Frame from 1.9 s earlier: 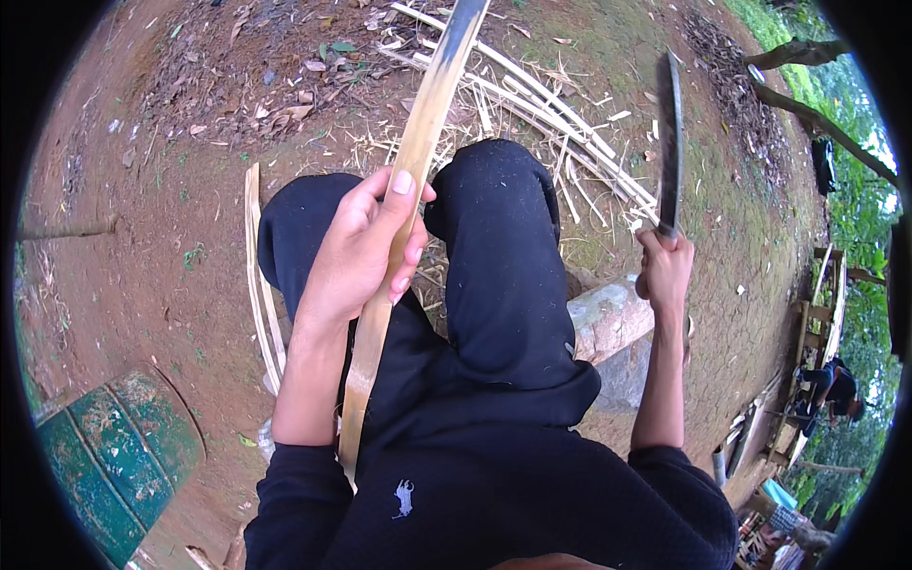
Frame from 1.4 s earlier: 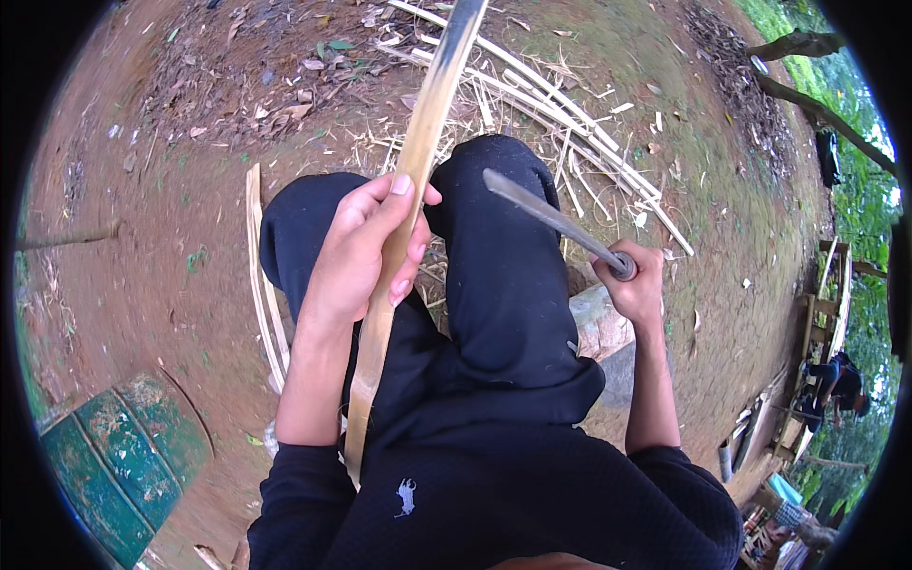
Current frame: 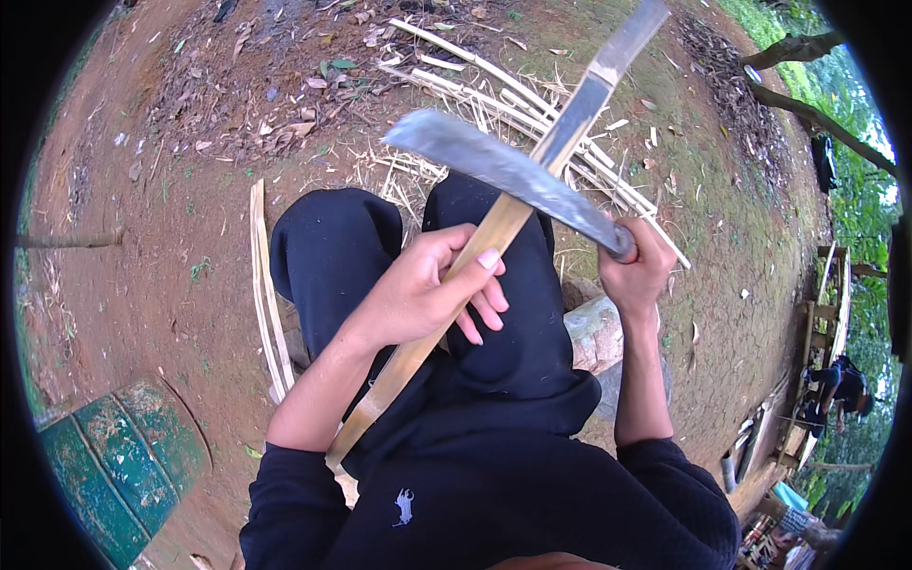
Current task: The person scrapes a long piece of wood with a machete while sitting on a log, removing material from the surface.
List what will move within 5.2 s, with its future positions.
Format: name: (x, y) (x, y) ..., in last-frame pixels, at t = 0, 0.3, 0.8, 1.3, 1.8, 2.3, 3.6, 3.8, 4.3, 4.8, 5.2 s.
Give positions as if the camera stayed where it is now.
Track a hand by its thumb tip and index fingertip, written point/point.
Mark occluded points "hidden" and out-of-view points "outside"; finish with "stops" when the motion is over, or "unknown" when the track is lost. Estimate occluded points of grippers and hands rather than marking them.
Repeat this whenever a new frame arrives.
long flat bamboo strip: (482, 254) (495, 254) (488, 242) (491, 238) (500, 227) (481, 223) (446, 200) (455, 189) (457, 211) (466, 204) (459, 208)
machete with wooden handle: (534, 185) (478, 210) (579, 118) (543, 157) (455, 236) (580, 86) (579, 156) (428, 198) (586, 82) (454, 190) (514, 134)
left hand: (494, 248)/(500, 269) (506, 258)/(506, 274) (495, 249)/(493, 272) (490, 250)/(484, 264) (493, 261)/(498, 276) (479, 245)/(476, 259) (444, 221)/(453, 248) (456, 232)/(457, 255) (454, 247)/(448, 269) (465, 243)/(458, 266) (459, 242)/(457, 263)
right hand: (604, 222)/(615, 231) (587, 228)/(594, 225) (622, 195)/(627, 203) (618, 189)/(628, 192) (568, 241)/(578, 243) (612, 165)/(616, 174) (585, 186)/(593, 197) (536, 208)/(539, 201) (600, 155)/(606, 162) (549, 201)/(557, 190) (566, 191)/(574, 192)

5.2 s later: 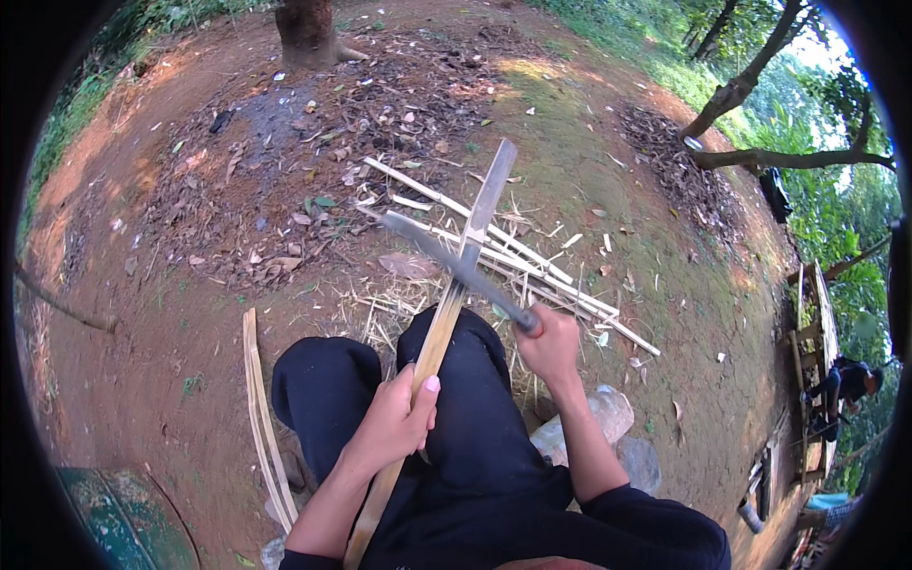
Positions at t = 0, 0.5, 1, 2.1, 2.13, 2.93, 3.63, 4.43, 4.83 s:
long flat bamboo strip: (433, 352) (433, 349) (434, 352) (433, 359) (436, 357) (422, 364) (425, 372) (441, 370) (439, 373)
machete with wooden handle: (475, 279) (465, 293) (483, 249) (505, 239) (499, 248) (473, 307) (498, 253) (425, 338) (542, 231)
right hand: (522, 323)/(530, 322) (524, 314)/(530, 308) (532, 295)/(542, 295) (544, 303)/(551, 308) (542, 306)/(549, 311) (524, 324)/(525, 315) (531, 309)/(540, 309) (508, 343)/(515, 336) (566, 280)/(572, 288)

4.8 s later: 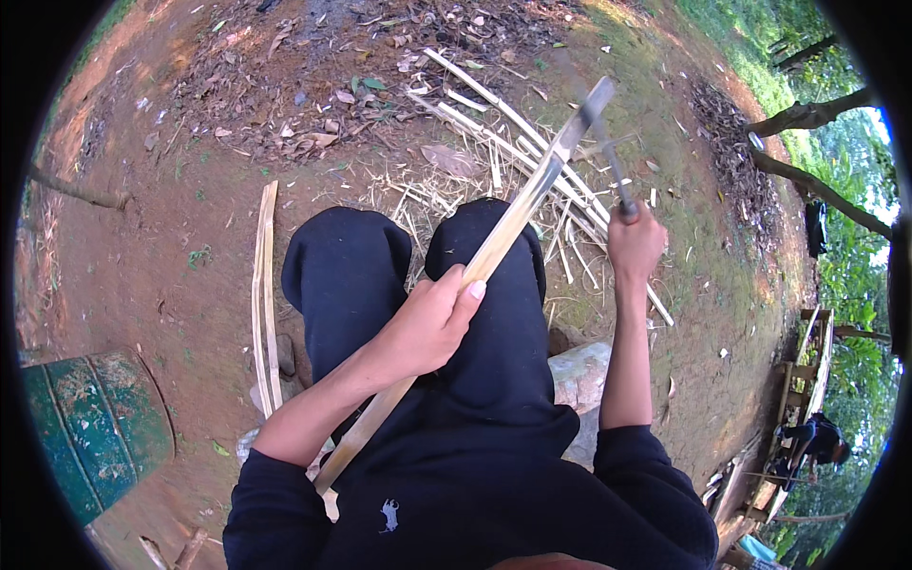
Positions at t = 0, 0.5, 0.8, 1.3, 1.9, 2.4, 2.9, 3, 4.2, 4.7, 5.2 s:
machete with wooden handle: (610, 157) (480, 215) (562, 151) (482, 221) (635, 185) (472, 231) (576, 171) (493, 230) (516, 207) (624, 155) (485, 219)
left hand: (481, 285)/(462, 305) (478, 277)/(464, 310) (473, 276)/(463, 309) (474, 275)/(466, 309) (469, 272)/(464, 307) (476, 276)/(462, 307) (467, 266)/(464, 306) (470, 267)/(468, 309) (471, 275)/(466, 314) stops
right hand: (622, 214)/(625, 224) (560, 249)/(574, 244) (600, 209)/(605, 210) (568, 252)/(578, 253) (625, 224)/(624, 234) (549, 255)/(562, 247) (596, 241)/(603, 248) (569, 256)/(578, 255) (583, 249)/(591, 254) (631, 209)/(630, 215) (564, 253)/(578, 252)

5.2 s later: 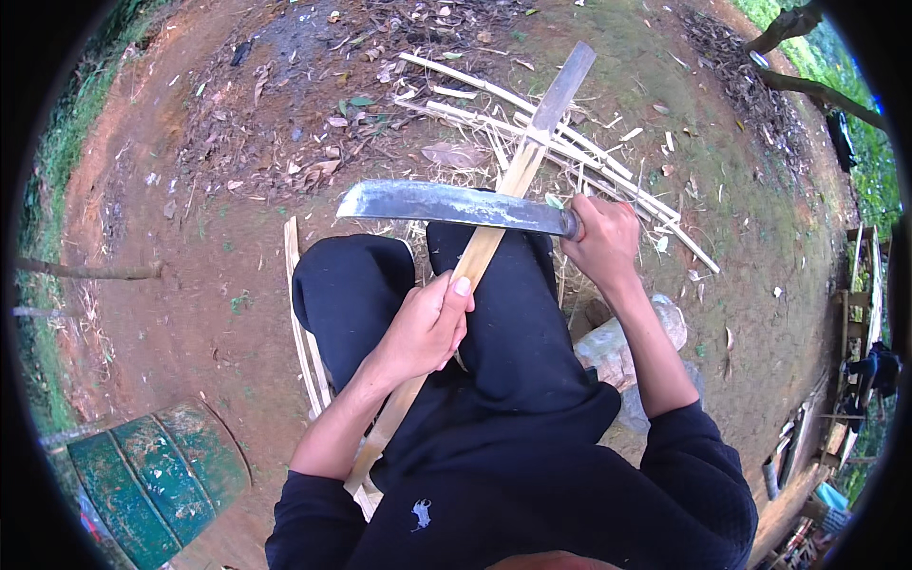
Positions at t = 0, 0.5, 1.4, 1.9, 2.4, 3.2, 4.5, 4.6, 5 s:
long flat bamboo strip: (469, 271) (467, 269) (464, 276) (476, 272) (458, 297) (463, 304) (456, 274) (461, 267) (468, 269)
machete with wooden handle: (480, 208) (637, 100) (670, 110) (512, 181) (626, 110) (612, 140) (665, 91) (638, 111) (472, 195)
left hand: (465, 278)/(466, 314) (463, 278)/(464, 314) (458, 279)/(465, 322) (480, 280)/(469, 321) (478, 267)/(471, 320) (479, 272)/(448, 298) (459, 271)/(466, 310) (463, 264)/(470, 304) (473, 278)/(466, 302)
right hand: (571, 224)/(583, 220) (647, 162)/(647, 175) (662, 181)/(661, 193) (593, 204)/(600, 199) (646, 190)/(648, 197) (614, 219)/(620, 236) (660, 156)/(658, 167) (643, 185)/(643, 196) (568, 222)/(573, 215)

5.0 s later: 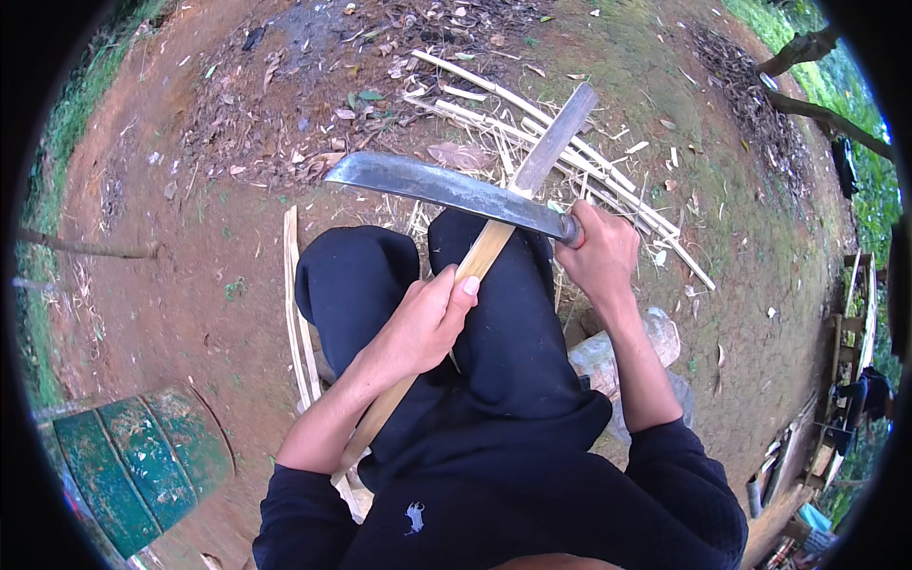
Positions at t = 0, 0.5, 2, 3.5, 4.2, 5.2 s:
long flat bamboo strip: (470, 271) (472, 269) (483, 262) (479, 273) (447, 279) (466, 277)
machete with wooden handle: (477, 197) (486, 196) (454, 206) (452, 217) (711, 119) (495, 196)
left hand: (475, 279)/(465, 303) (476, 276)/(458, 299) (493, 252)/(491, 270) (487, 267)/(475, 285) (458, 263)/(463, 292) (488, 260)/(473, 269)
right hand: (572, 230)/(577, 224) (567, 216)/(575, 204) (562, 233)/(572, 227) (552, 242)/(560, 230) (682, 194)/(685, 210) (566, 214)/(574, 201)

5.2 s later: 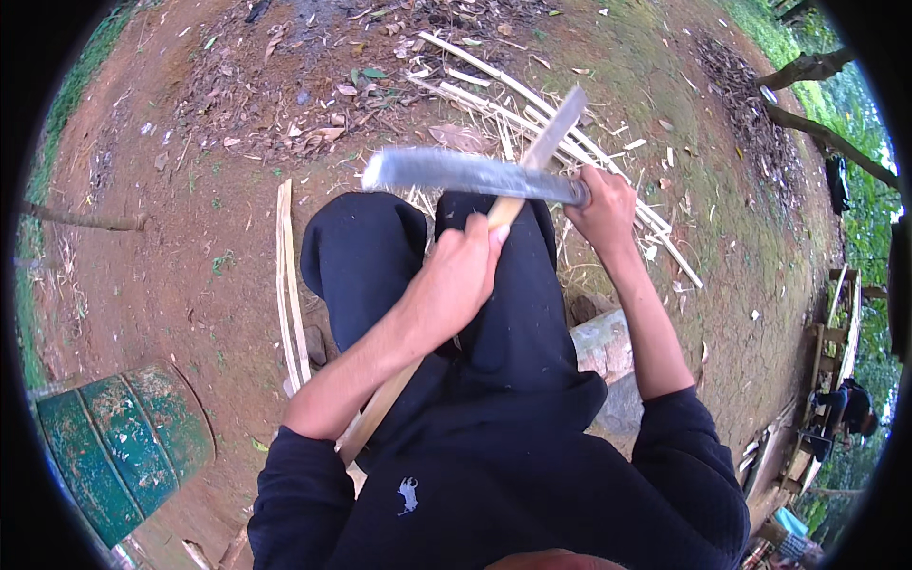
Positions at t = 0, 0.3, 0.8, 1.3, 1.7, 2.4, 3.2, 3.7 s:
long flat bamboo strip: (477, 249) (466, 291) (457, 263) (440, 254) (440, 253) (438, 250) (434, 247) (441, 252)
machete with wooden handle: (496, 177) (566, 223) (648, 288) (599, 344) (602, 344) (596, 355) stops
blue smartphone: hidden hidden hidden (574, 426) (574, 426) (542, 427) (543, 430) (556, 438)
left hand: (501, 233)/(483, 242) (485, 271)/(469, 279) (466, 249)/(464, 278) (448, 236)/(448, 265) (447, 236)/(447, 264) (442, 237)/(443, 265) (434, 235)/(438, 264) (444, 241)/(447, 270)
right hand: (571, 197)/(580, 184) (710, 171)/(709, 180) (645, 337)/(653, 356) (598, 383)/(611, 393) (620, 381)/(633, 387) (542, 411)/(525, 426) (538, 411)/(527, 415) (560, 430)/(533, 434)

